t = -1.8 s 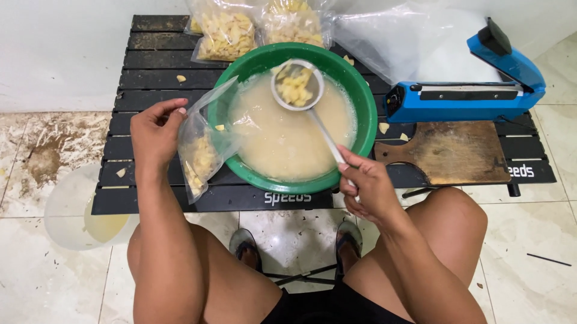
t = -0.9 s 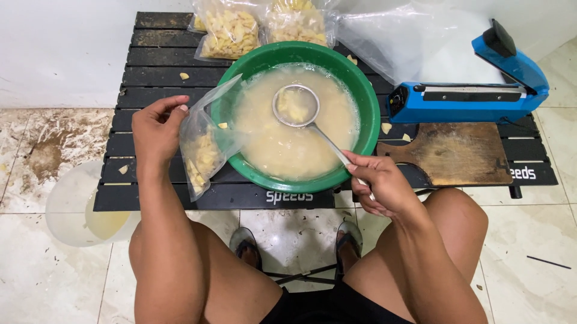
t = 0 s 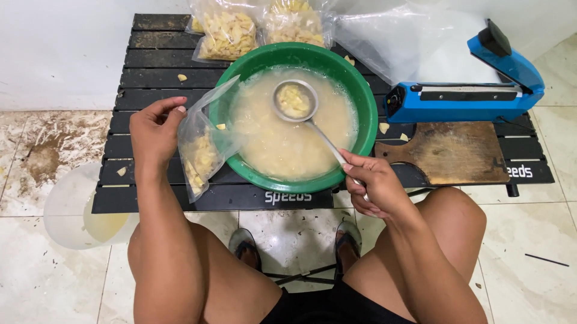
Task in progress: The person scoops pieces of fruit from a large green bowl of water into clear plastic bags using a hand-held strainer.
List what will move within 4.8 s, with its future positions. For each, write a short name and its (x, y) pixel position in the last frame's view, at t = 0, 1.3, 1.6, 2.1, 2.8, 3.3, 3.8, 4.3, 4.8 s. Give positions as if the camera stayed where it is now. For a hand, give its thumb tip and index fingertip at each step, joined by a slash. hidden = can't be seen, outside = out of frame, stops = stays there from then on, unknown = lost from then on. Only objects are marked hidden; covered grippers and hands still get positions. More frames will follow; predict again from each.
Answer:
metal hand strainer: (295, 101) (301, 76) (297, 85) (292, 91) (303, 84) (295, 87) (303, 73) (294, 92) (292, 97)

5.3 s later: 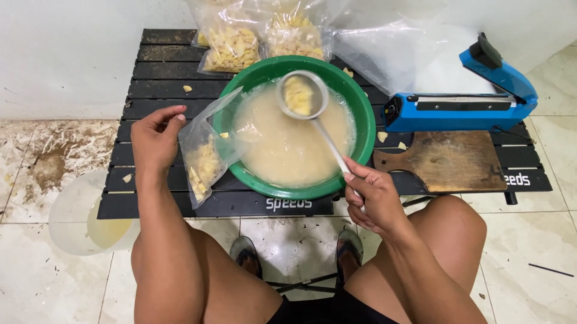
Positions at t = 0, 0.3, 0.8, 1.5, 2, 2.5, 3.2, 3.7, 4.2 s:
metal hand strainer: (303, 95) (295, 102) (297, 102) (303, 101) (314, 97) (298, 105) (312, 96) (290, 111) (309, 100)

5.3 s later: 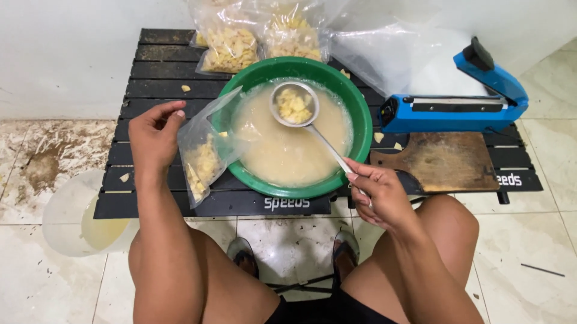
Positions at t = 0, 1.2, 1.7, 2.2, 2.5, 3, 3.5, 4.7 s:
metal hand strainer: (295, 104) (297, 102) (301, 100) (293, 106) (300, 104) (294, 110) (299, 108) (309, 96)
right hand: (353, 176)/(343, 159) (350, 175)/(341, 158) (353, 174)/(344, 156) (355, 175)/(346, 157) (355, 174)/(346, 157) (359, 174)/(350, 159) (360, 176)/(352, 159) (360, 171)/(354, 154)

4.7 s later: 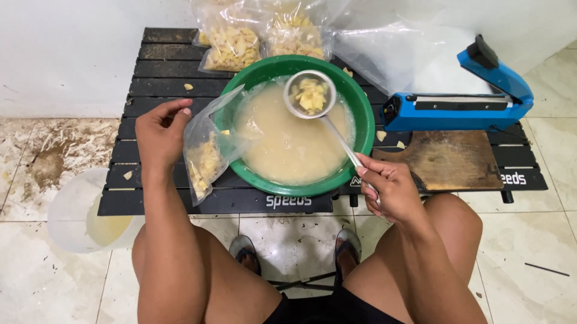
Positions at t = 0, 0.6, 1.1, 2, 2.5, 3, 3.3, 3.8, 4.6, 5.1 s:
metal hand strainer: (310, 95) (308, 98) (296, 103) (293, 109) (308, 95) (294, 106) (314, 94) (298, 107) (301, 103) (299, 101)

